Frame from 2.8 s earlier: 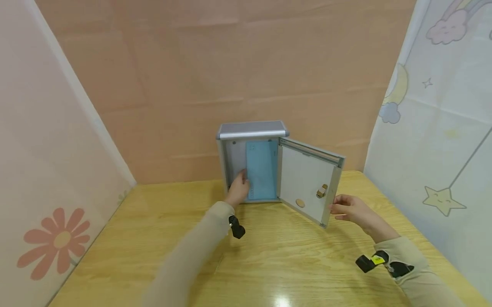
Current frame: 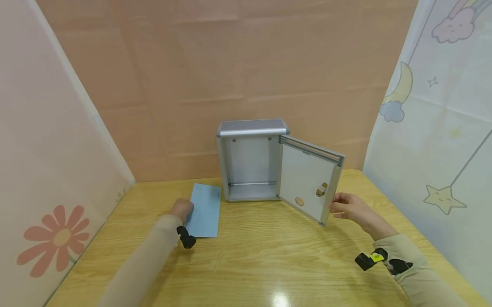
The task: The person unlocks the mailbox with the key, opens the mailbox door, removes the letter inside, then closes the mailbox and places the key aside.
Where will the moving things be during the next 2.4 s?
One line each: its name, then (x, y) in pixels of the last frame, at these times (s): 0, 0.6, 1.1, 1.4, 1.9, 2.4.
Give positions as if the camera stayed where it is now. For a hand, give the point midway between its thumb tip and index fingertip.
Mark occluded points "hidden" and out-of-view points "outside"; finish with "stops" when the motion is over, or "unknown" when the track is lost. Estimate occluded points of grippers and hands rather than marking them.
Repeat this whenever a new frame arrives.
left hand: (189, 209) (193, 214) (211, 192) (225, 184) stops
right hand: (334, 206) (334, 207) (335, 207) (334, 207) (334, 207) (322, 216)

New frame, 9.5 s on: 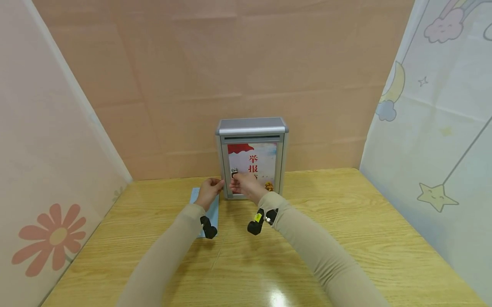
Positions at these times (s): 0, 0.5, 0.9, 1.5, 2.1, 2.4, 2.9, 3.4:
key with black head: (234, 174) (234, 174) (234, 174) (235, 178) (260, 199) (277, 205) (276, 208) (275, 209)
right hand: (234, 178) (234, 178) (234, 178) (235, 183) (265, 203) (281, 208) (285, 210) (284, 212)

